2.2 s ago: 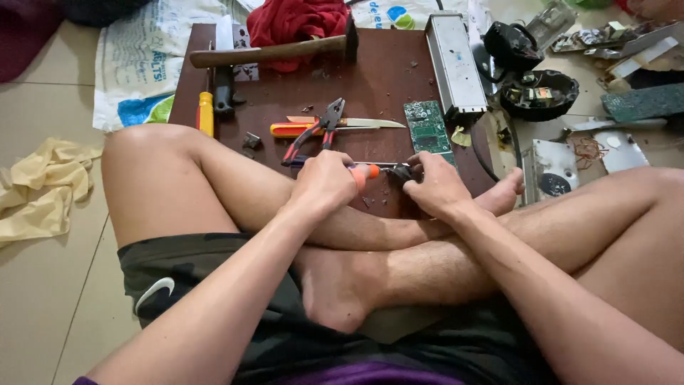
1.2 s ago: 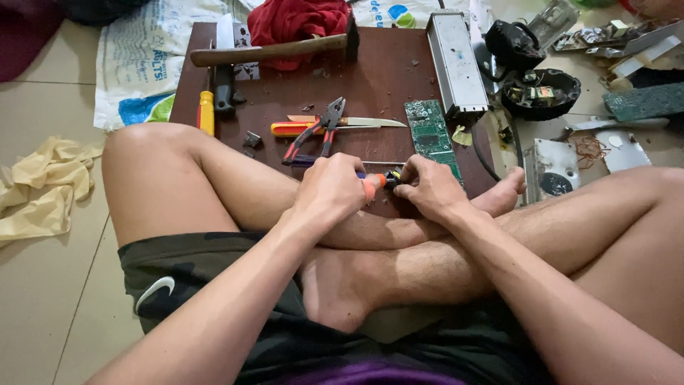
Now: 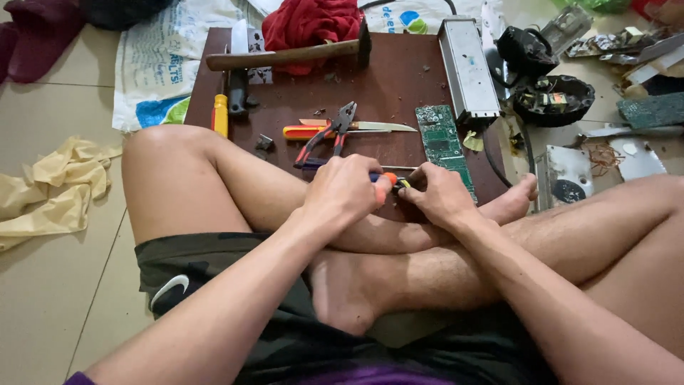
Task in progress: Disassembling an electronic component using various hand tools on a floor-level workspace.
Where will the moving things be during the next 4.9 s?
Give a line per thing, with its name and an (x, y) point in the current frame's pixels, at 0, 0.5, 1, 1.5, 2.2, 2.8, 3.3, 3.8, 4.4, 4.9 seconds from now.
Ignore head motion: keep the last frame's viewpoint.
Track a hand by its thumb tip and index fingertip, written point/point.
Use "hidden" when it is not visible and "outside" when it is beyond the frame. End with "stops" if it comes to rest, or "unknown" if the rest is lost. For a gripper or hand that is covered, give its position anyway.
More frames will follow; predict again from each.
right hand: (402, 196)/(411, 184) (401, 196)/(408, 183) (411, 193)/(412, 167) (411, 194)/(407, 173) (398, 204)/(410, 189) (400, 206)/(403, 183) stops

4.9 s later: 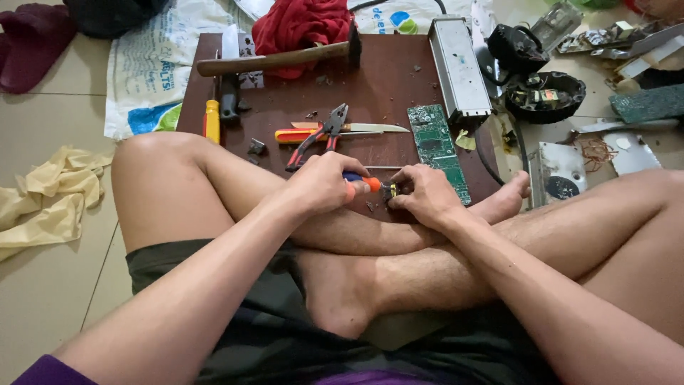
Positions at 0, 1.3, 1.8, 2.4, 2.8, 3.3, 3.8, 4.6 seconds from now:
orange and blue screwdriver: (368, 184) (370, 184) (372, 183) (380, 179) (384, 177) (388, 174) (392, 171) (404, 175)
small black transformer component: (391, 191) (391, 193) (392, 190) (394, 189) (394, 191) (394, 195) (394, 198) (404, 201)
left hand: (367, 189)/(369, 179) (370, 188)/(370, 181) (370, 186)/(370, 180) (377, 181)/(376, 177) (404, 166)/(397, 167) (409, 167)/(393, 167) (333, 153)/(303, 139) (293, 92)/(282, 73)
right hand: (392, 206)/(393, 183) (392, 207)/(392, 183) (393, 205)/(392, 183) (394, 203)/(392, 182) (388, 196)/(402, 185) (400, 183)/(400, 183) (388, 193)/(397, 185) (396, 193)/(404, 179)

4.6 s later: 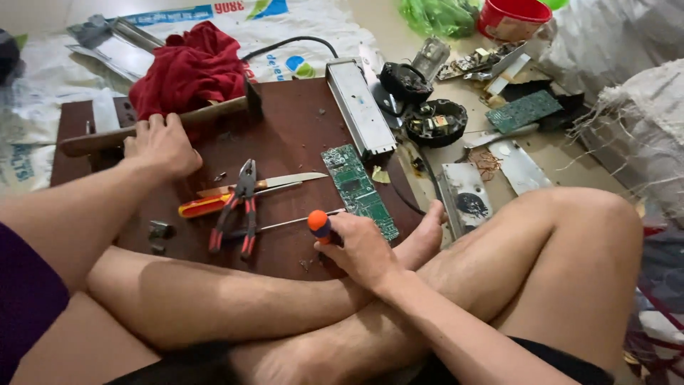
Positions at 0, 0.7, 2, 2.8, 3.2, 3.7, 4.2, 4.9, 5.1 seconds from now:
orange and blue screwdriver: (322, 229) (318, 226) (317, 223) (316, 222) (317, 224) (313, 224) (336, 193) (324, 210) (305, 221)
small black transformer component: (326, 257) hidden hidden (313, 262) (315, 261) (313, 264) (313, 240) (311, 242) (318, 244)
wooden-handled hammer: (171, 123) (225, 148) hidden hidden hidden hidden (166, 327) (229, 234) (223, 228)
left hand: (187, 150)/(170, 131) (230, 165)/(212, 169) (257, 331)/(245, 345) (245, 297)/(237, 324) (246, 307)/(243, 317) (241, 307)/(245, 334) (250, 222)/(252, 251) (266, 208)/(241, 188) (253, 203)/(242, 179)
right hand: (317, 249)/(322, 234) (315, 249)/(318, 237) (320, 252)/(320, 242) (314, 253)/(321, 242) (317, 254)/(320, 244) (312, 256)/(320, 245) (312, 225)/(323, 221) (319, 239)/(330, 233) (318, 248)/(320, 235)

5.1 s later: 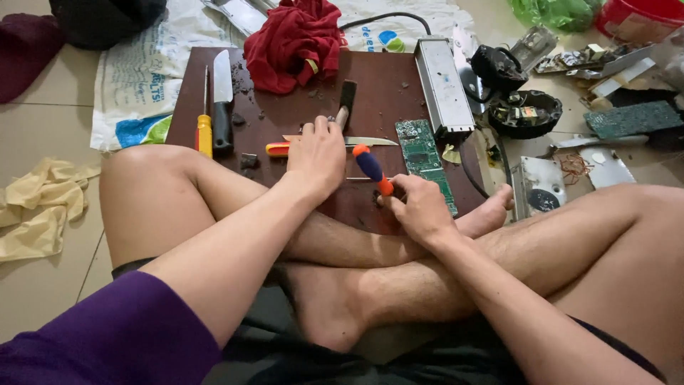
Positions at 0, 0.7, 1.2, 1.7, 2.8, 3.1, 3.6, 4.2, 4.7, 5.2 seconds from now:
orange and blue screwdriver: (376, 175) (381, 181) (405, 180) (361, 165) (338, 144) (310, 137) (318, 141) (357, 161) (372, 172) (374, 165)
small black transformer component: (384, 199) (388, 192) hidden hidden hidden hidden hidden hidden hidden (396, 181)
wooden-handled hammer: (337, 128) (246, 133) stops
long green circuit board: (423, 160) (423, 160) (423, 160) (446, 170) (445, 167) (445, 167) (445, 167) (440, 159) (469, 163) (469, 163)
silver power supply box with cable: (444, 86) (444, 86) (444, 86) (444, 86) (444, 86) (433, 85) (369, 124) (372, 147) stops
left hand: (333, 152)/(327, 129) (365, 185)/(357, 178) (401, 206)/(377, 187) (351, 184)/(338, 176) (328, 160)/(317, 149) (305, 158)/(297, 151) (320, 165)/(311, 162) (362, 187)/(356, 188) (382, 199)/(367, 200) (371, 185)/(361, 185)
right hand: (384, 202)/(387, 191) (391, 194)/(397, 170) (417, 197)/(439, 176) (474, 185)/(480, 185) (425, 131)/(441, 115) (426, 133)/(461, 106) (351, 175)/(394, 146) (420, 183)/(427, 156) (389, 167)/(400, 168) (388, 187)/(390, 169)

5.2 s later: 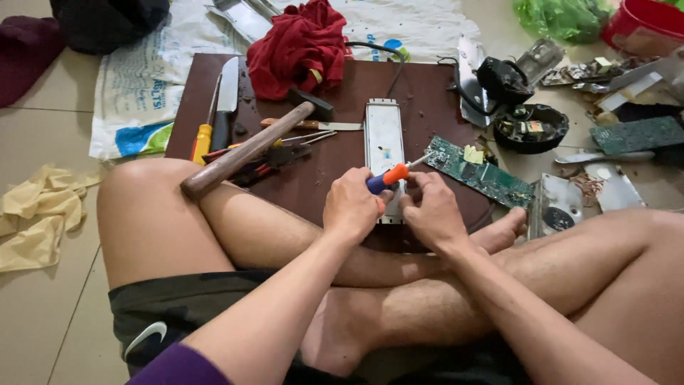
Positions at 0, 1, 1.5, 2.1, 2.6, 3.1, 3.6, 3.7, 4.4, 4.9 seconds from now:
orange and blue screwdriver: (391, 176) (374, 185) (390, 183) (387, 182) (377, 169) (364, 188) (369, 182) (372, 184) (377, 193) (363, 189)
small black transformer component: (411, 192) (401, 185) (404, 186) (403, 186) (401, 185) (399, 186) (398, 186) (399, 191) (400, 190) (404, 198)
left hand: (388, 197)/(377, 196) (369, 186)/(364, 178) (379, 183)/(383, 168) (373, 182)/(382, 166) (369, 171)/(365, 160) (360, 199)/(353, 188) (363, 182)/(360, 171) (367, 184)/(363, 173) (373, 185)/(367, 176) (358, 188)/(356, 178)
right hand: (404, 199)/(406, 179) (405, 198)/(407, 173) (403, 198)/(403, 173) (401, 199)/(403, 175) (403, 197)/(405, 170) (414, 194)/(408, 183) (396, 202)/(399, 179) (392, 204)/(403, 179) (395, 202)/(407, 185) (395, 195)/(419, 170)

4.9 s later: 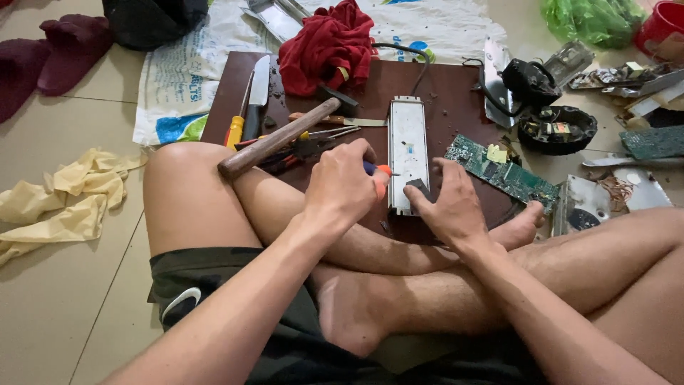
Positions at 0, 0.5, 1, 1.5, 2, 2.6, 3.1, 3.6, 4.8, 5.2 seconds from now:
orange and blue screwdriver: (379, 171) (399, 179) (405, 184) (410, 190) (345, 151) (337, 203) (337, 203) hidden hidden hidden
dark-handled flathead screwdriver: (328, 137) (328, 137) (328, 137) (328, 137) (328, 137) (318, 145) (311, 144) (392, 161) (407, 217) (416, 214)
left hand: (374, 177)/(372, 168) (395, 180)/(393, 171) (405, 197)/(402, 192) (407, 196)/(404, 199) (344, 166)/(335, 158) (322, 162)/(307, 160) (294, 148)/(291, 150) (376, 185)/(380, 200) (390, 270)/(388, 251) (374, 258)/(380, 252)
right hand: (409, 187)/(433, 164) (408, 194)/(421, 179) (414, 197)/(420, 180) (408, 191)/(425, 184) (412, 184)/(419, 173) (409, 183)/(421, 180) (403, 202)/(418, 174) (402, 197)/(423, 173) (407, 204)/(425, 186) (406, 203)/(425, 188)

